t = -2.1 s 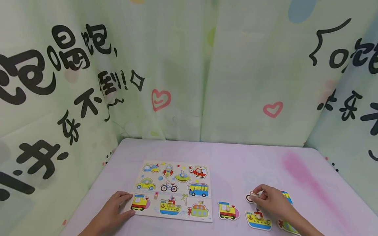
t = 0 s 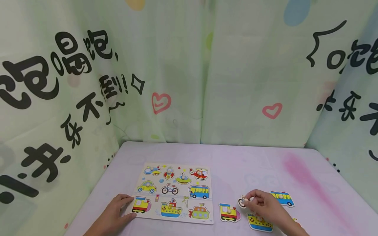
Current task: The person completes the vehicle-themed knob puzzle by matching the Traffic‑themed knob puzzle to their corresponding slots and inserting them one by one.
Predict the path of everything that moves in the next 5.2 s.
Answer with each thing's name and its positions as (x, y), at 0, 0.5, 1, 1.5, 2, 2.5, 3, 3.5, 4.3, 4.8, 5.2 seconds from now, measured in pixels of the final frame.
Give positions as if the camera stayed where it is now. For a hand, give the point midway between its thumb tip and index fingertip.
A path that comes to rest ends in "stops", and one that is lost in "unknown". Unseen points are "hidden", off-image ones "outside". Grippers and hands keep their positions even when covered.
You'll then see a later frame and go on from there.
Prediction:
bicycle puzzle piece: (246, 203) (235, 205) (222, 203) (209, 198) (196, 195) (190, 195) (183, 192) (176, 191) (169, 191) stops
right hand: (247, 200) (237, 202) (225, 199) (213, 196) (200, 194) (194, 194) (187, 190) (181, 188) (174, 189) stops

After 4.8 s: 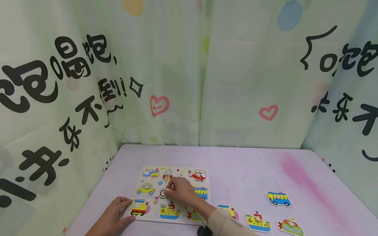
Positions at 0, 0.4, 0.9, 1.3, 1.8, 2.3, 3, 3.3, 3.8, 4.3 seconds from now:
right hand: (172, 190) (172, 189) (172, 188) (174, 188) (180, 190) (187, 195) (203, 199) (213, 199) (232, 194) (251, 190)

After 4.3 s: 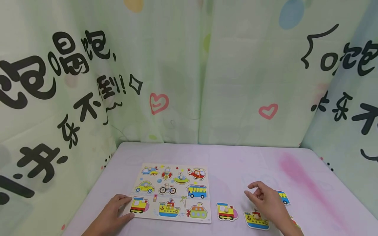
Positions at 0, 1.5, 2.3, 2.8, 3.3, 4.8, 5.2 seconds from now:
blue and yellow bus puzzle piece: (281, 197) (275, 197) (275, 196) (275, 196) (276, 196) (254, 201) (246, 200)
right hand: (250, 189) (272, 190) (276, 193) (277, 193) (278, 192) (255, 196) (248, 195)

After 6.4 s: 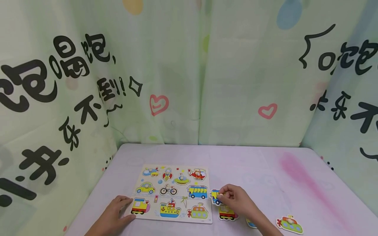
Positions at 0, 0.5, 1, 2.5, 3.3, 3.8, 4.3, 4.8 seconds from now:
blue and yellow bus puzzle piece: (220, 197) (211, 197) (202, 195) (196, 192) stops
right hand: (222, 194) (214, 194) (205, 193) (199, 190) (203, 195) (210, 206) (219, 208) (226, 209)

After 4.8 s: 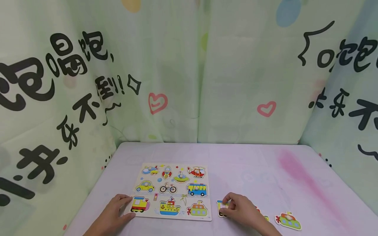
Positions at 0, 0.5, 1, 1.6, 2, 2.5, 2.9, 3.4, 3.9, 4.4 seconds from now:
red and yellow train puzzle piece: (224, 209) (225, 209) (226, 207) (216, 208) (200, 209) (183, 212) (170, 210) (159, 207) (153, 206) (142, 205)
right hand: (226, 206) (228, 206) (227, 205) (217, 205) (201, 206) (186, 209) (174, 208) (164, 205) (156, 204) (148, 202)

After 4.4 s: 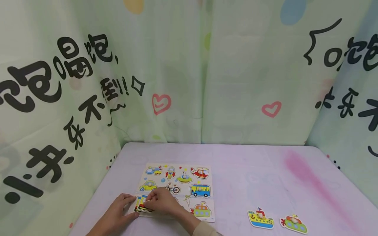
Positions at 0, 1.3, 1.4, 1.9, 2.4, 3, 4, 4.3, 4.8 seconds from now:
right hand: (151, 202) (147, 203) (147, 202) (147, 202) (151, 203) (155, 207) (174, 217) (183, 217) (195, 218)

